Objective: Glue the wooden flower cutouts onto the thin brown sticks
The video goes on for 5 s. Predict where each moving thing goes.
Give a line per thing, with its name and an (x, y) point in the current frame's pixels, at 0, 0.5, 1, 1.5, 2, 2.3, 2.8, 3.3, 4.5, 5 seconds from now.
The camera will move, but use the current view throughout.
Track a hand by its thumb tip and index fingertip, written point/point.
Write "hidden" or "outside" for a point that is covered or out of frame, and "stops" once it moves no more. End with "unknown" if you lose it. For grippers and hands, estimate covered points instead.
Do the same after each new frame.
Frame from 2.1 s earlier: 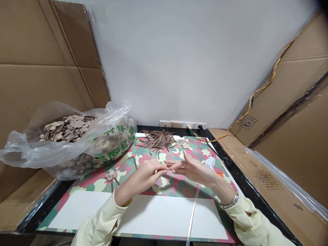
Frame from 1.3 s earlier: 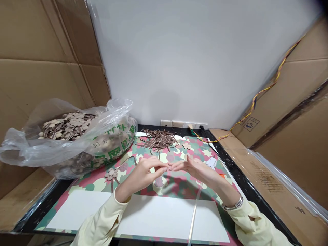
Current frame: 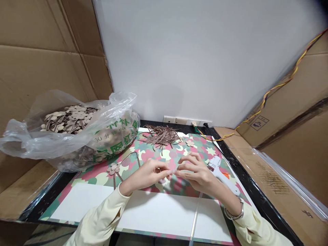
left hand: (171, 171)/(170, 181) (164, 163)/(165, 169) (166, 165)/(172, 165) (172, 171)/(176, 177) (171, 168)/(170, 182) (170, 170)/(168, 179) (175, 171)/(173, 184) (178, 176)/(173, 188) (162, 163)/(160, 168) (118, 223)/(120, 237)
right hand: (184, 171)/(175, 175) (185, 173)/(174, 175) (188, 171)/(174, 172) (189, 170)/(175, 170) (187, 174)/(174, 171) (186, 174)/(175, 173) (181, 174)/(176, 168) (180, 175)/(182, 180) unknown

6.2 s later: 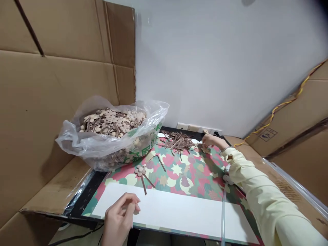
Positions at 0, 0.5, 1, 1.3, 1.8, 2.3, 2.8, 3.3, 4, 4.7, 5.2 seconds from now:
wooden flower cutout: (204, 148) (200, 161) (193, 196) (199, 199) (188, 192) (190, 196) (196, 198) (199, 206) (202, 207) (187, 185) (188, 187)
left hand: (135, 201)/(137, 205) (150, 193)/(148, 197) (197, 191)/(198, 202) (201, 196)/(201, 207) (192, 188)/(193, 194) (195, 189)/(197, 195) (199, 189)/(201, 197) (202, 195)/(203, 204) (203, 197)/(204, 204) (184, 179)/(190, 184) (187, 180)/(191, 184)
right hand: (200, 144)/(201, 143) (200, 161)/(201, 160) (201, 186)/(199, 184) (214, 191)/(214, 194) (217, 203)/(223, 202) (215, 202)/(216, 195) (214, 209)/(209, 201) (215, 212)/(212, 211) (215, 215)/(210, 215) (221, 198)/(223, 206) (195, 194)/(194, 196)

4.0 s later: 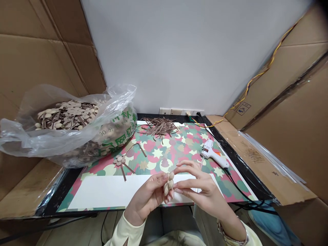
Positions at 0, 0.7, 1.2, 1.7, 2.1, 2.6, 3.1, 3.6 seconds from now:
wooden flower cutout: (169, 184) (157, 167) (158, 169) (158, 170) (166, 164) stops
left hand: (169, 175)/(171, 182) (156, 162)/(159, 166) (159, 163)/(162, 166) (159, 165)/(160, 171) (164, 164)/(164, 157) (184, 198)/(200, 190) (183, 197)/(193, 201) (178, 186)/(175, 199)
right hand: (179, 188)/(173, 190) (187, 173)/(187, 180) (166, 174)/(165, 176) (243, 144)/(241, 156) (241, 161)/(238, 163) (196, 192)/(192, 192) (197, 192)/(189, 193) (200, 193)/(190, 194)

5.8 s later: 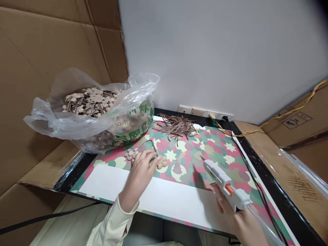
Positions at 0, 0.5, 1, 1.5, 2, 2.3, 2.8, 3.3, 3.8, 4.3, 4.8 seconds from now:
white hot glue gun: (243, 178) (252, 174) (241, 172) (239, 171) (239, 171) (239, 171) (240, 171) (273, 178) (238, 202) (220, 197) (219, 197)
wooden flower cutout: (161, 163) (159, 162) (159, 162) (159, 162) (159, 162) (159, 162) (159, 162) (162, 164) (182, 165) (184, 168) (184, 168)
wooden flower with brown sticks attached: (131, 155) (125, 154) (133, 159) (140, 158) (140, 159) (140, 159) (129, 154) (132, 155) stops
left hand: (157, 157)/(159, 157) (129, 154)/(127, 159) (131, 154)/(139, 154) (141, 158)/(146, 153) (142, 158)/(149, 154) (141, 157)/(150, 156) (136, 155)/(136, 146) (160, 160)/(157, 164) (181, 161)/(181, 165) (184, 164)/(185, 168) (185, 164)/(185, 170)

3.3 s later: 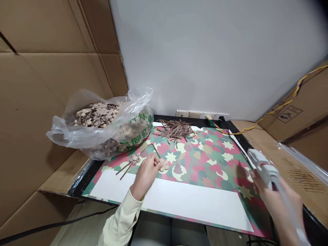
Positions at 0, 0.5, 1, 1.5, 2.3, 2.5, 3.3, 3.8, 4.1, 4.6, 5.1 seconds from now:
white hot glue gun: (263, 169) (227, 190) (212, 188) (212, 188) (213, 189) (213, 189) (213, 191) (213, 192) (218, 189) stops
wooden flower cutout: (162, 165) (179, 163) (181, 165) (181, 166) (182, 166) (182, 166) (182, 164) stops
left hand: (161, 161)/(159, 165) (179, 161)/(180, 165) (181, 163)/(184, 167) (182, 163)/(184, 169) (182, 163)/(183, 170) (181, 163)/(183, 169) (180, 162)/(181, 167) (179, 160)/(181, 164) (181, 161)/(182, 165) stops
right hand: (252, 174)/(256, 179) (218, 199)/(223, 221) (206, 197)/(217, 226) (205, 199)/(215, 226) (206, 198)/(217, 228) (205, 198)/(218, 229) (206, 201)/(220, 232) (206, 203)/(220, 233) (209, 199)/(221, 229) (206, 198)/(219, 226) (208, 199)/(222, 230)

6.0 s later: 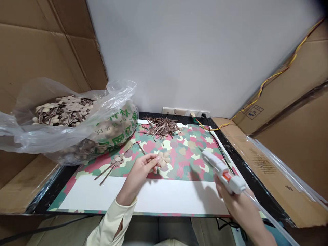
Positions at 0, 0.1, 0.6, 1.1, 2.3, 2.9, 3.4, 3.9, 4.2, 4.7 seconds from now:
white hot glue gun: (223, 174) (223, 162) (213, 151) (219, 150) stops
wooden flower cutout: (163, 161) (163, 160) (155, 155) (133, 163) (134, 155) (175, 149) (180, 158) (181, 158) (180, 158) (174, 146)
bent thin brown stick: (137, 143) (137, 143) (137, 143) (137, 143) (153, 154) (167, 155) (176, 164) (177, 165) (172, 164) (175, 158)
left hand: (161, 157)/(162, 163) (160, 158)/(160, 163) (153, 155)/(154, 154) (131, 163)/(132, 164) (129, 151)/(135, 154) (176, 146)/(175, 152) (179, 151)/(179, 158) (181, 151)/(179, 158) (180, 151)/(178, 158) (172, 143)/(173, 146)
right hand: (218, 180)/(217, 184) (222, 172)/(219, 168) (214, 157)/(217, 157) (204, 134)/(198, 135) (151, 149)/(154, 150) (177, 146)/(177, 150) (177, 147)/(177, 151) (177, 147)/(178, 151) (178, 146)/(180, 150) (180, 152)/(181, 155)

